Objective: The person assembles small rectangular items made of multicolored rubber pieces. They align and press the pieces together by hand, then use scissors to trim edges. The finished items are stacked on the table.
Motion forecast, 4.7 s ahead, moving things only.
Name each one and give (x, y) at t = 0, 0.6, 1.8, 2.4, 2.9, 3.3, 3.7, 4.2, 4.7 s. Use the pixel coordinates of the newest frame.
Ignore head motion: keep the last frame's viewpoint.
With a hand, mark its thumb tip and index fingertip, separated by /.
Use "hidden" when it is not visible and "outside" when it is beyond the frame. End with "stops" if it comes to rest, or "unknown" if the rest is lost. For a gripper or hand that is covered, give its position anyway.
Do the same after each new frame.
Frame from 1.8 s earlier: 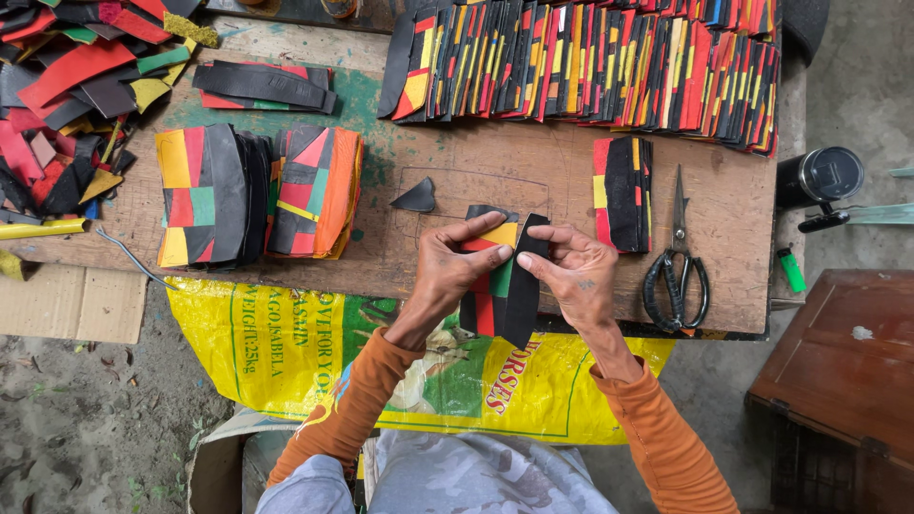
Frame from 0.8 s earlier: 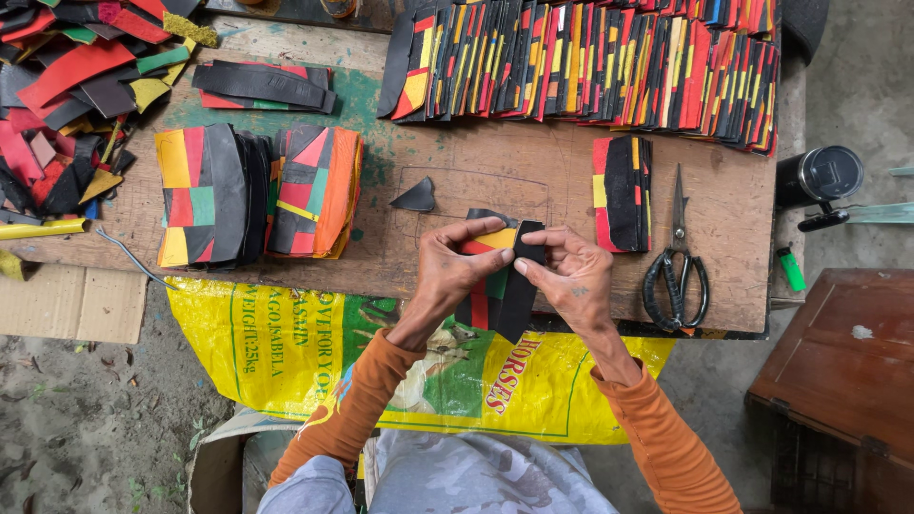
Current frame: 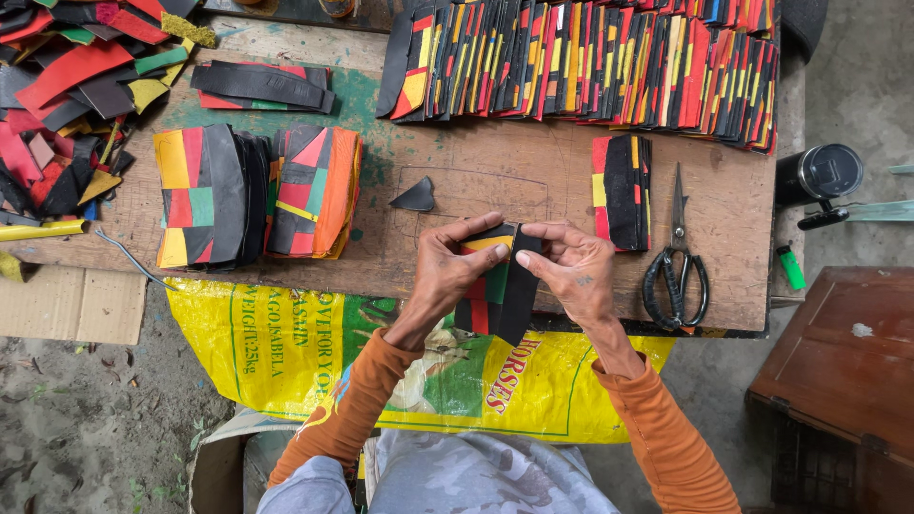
patchwork rubber panel with black edge strip: (497, 286) (496, 283) (491, 287) (492, 290) (492, 289) (497, 275) (499, 285) (518, 253) (508, 229)
right hand: (523, 256)/(525, 227) (520, 259)/(522, 234) (515, 266)/(516, 237) (511, 268)/(512, 239) (513, 250)/(527, 218) (518, 248)/(528, 218) (512, 257)/(517, 223) (530, 247)/(550, 212) (521, 265)/(526, 229)

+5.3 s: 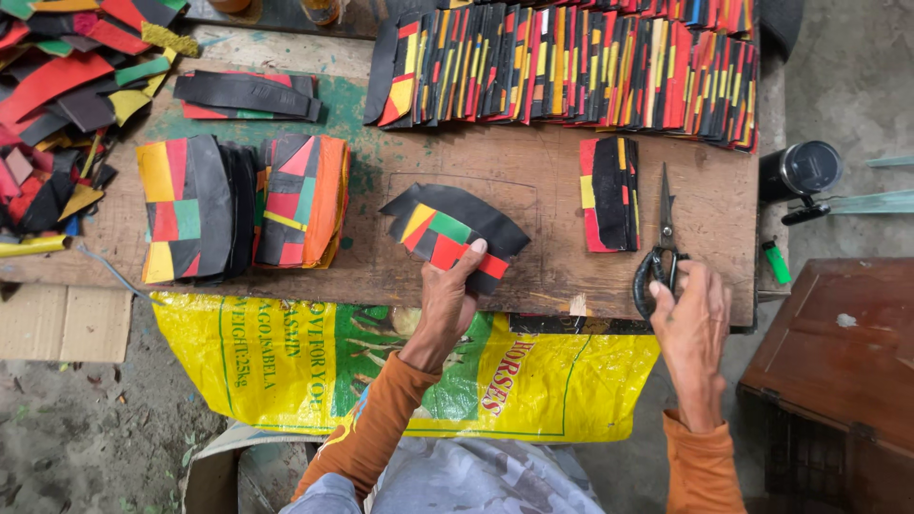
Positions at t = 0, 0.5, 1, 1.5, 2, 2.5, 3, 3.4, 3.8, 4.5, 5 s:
patchwork rubber panel with black edge strip: (457, 234) (457, 239) (490, 253) (498, 262) (482, 244) (468, 240) (468, 240) (467, 238) (465, 235) (466, 237) (468, 244)
black-handled scissors: (665, 251) (701, 288) (545, 329) (545, 332) (666, 292) (658, 281) (665, 257) stops
left hand: (480, 246)/(469, 231) (487, 249)/(471, 231) (519, 262)/(502, 249) (531, 273)/(517, 261) (503, 275)/(488, 248) (433, 244)/(414, 213) (406, 213)/(390, 213) (429, 218)/(420, 227) (449, 233)/(435, 236) (448, 230)/(439, 230) (455, 239)/(441, 243)
right hand: (653, 284)/(676, 264) (668, 351)/(669, 319) (510, 356)/(513, 347) (513, 354)/(513, 357) (625, 310)/(661, 319) (644, 313)/(664, 289) (509, 261)/(508, 239) (479, 245)/(474, 210) stops

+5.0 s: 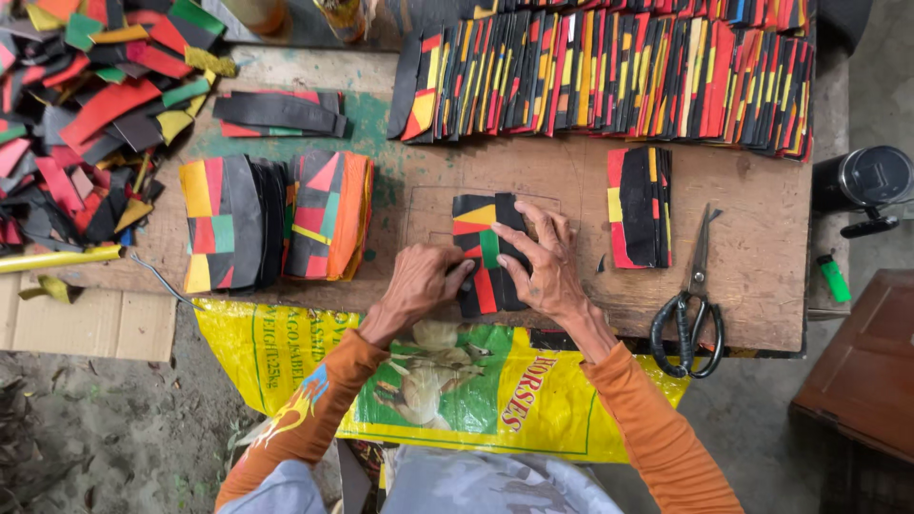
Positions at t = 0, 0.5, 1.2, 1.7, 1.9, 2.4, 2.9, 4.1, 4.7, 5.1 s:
patchwork rubber panel with black edge strip: (490, 253) (490, 256) (484, 225) (489, 229) (490, 227) (492, 228) (490, 222) (317, 202) (223, 205) (223, 205)
left hand: (477, 247)/(464, 251) (479, 276)/(459, 289) (436, 254)/(431, 251) (480, 262)/(471, 276) (478, 259)/(468, 273) (476, 247)/(467, 259) (477, 236)/(464, 252) (288, 219)/(281, 232) (329, 250)/(330, 253) (463, 244)/(458, 218)
right hand: (503, 254)/(494, 220) (502, 254)/(494, 221) (500, 302)/(495, 266) (496, 288)/(492, 271) (497, 292)/(492, 274) (497, 289)/(495, 272) (496, 286)/(496, 265) (509, 290)/(512, 268) (518, 287)/(518, 273) (692, 242)/(681, 227)

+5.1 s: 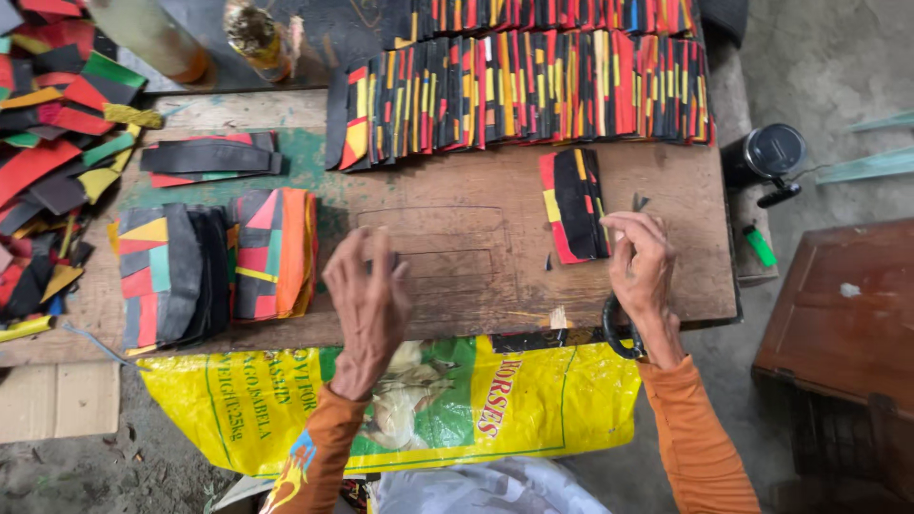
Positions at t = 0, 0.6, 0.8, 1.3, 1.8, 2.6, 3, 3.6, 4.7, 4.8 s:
multicolored patchwork rubber rectangle: (554, 207) (557, 195) (560, 196) (453, 255) (455, 266) (421, 265) (440, 284) (439, 266) (441, 251) (440, 248)
black rubber strip: (573, 204) (575, 189) (577, 190) (466, 254) (468, 267) (515, 258) (495, 265) (501, 246) (484, 248) (484, 245)
left hand: (408, 269)/(398, 244) (576, 252)/(583, 229) (577, 235)/(584, 213) (455, 305)/(465, 280) (459, 320)/(458, 286) (413, 277)/(400, 262) (427, 280)/(403, 249) (451, 303)/(441, 263) (458, 310)/(443, 248) (457, 311)/(442, 248)
right hand: (620, 233)/(607, 221) (620, 238)/(615, 214) (605, 238)/(608, 215) (574, 279)/(553, 257) (463, 317)/(470, 284) (523, 283)/(528, 254) (505, 303)/(499, 279) (495, 296)/(490, 274) (484, 296)/(477, 273) (483, 296)/(476, 272)

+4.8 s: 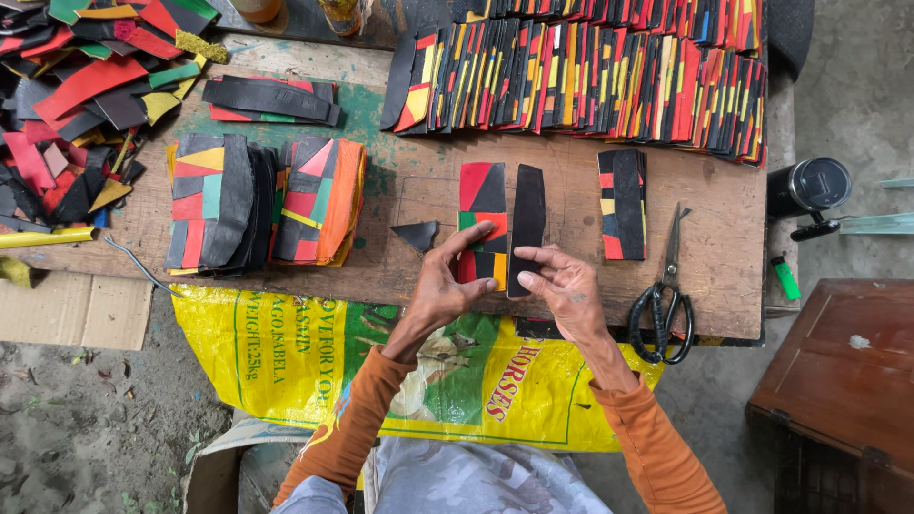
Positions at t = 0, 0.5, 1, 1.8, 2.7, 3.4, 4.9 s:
left hand: (495, 288)/(490, 224) (494, 290)/(491, 225) (495, 291)/(492, 226) (496, 292)/(498, 231) (496, 291)/(496, 229) (496, 288)/(492, 227) (502, 269)/(493, 233)

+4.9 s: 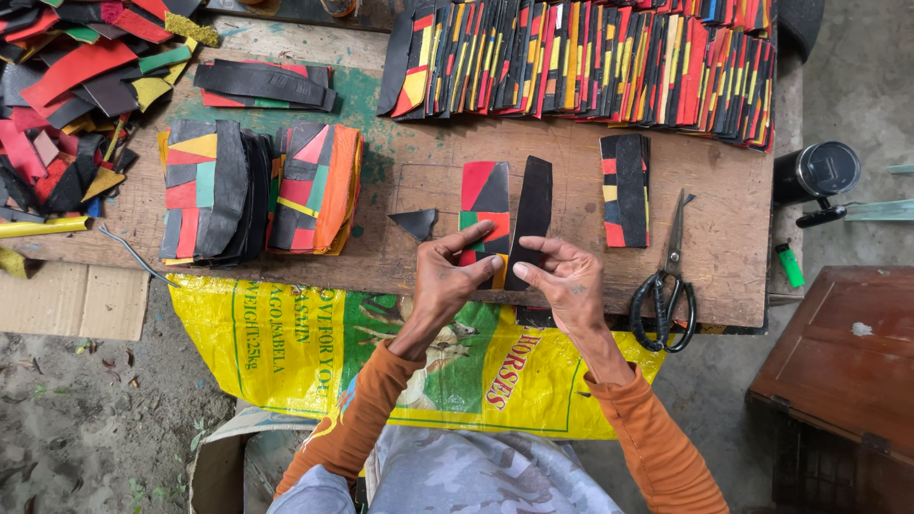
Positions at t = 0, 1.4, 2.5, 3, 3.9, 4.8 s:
multicolored patchwork rubber rectangle: (484, 224) (486, 234) (485, 250) (483, 253) (486, 263) (490, 280)
black rubber strip: (533, 221) (530, 236) (530, 253) (526, 256) (525, 269) (525, 286)
left hand: (501, 260)/(492, 223) (501, 262)/(497, 230) (505, 263)/(505, 230) (504, 266)/(501, 232) (507, 260)/(505, 233) (510, 259)/(513, 223)

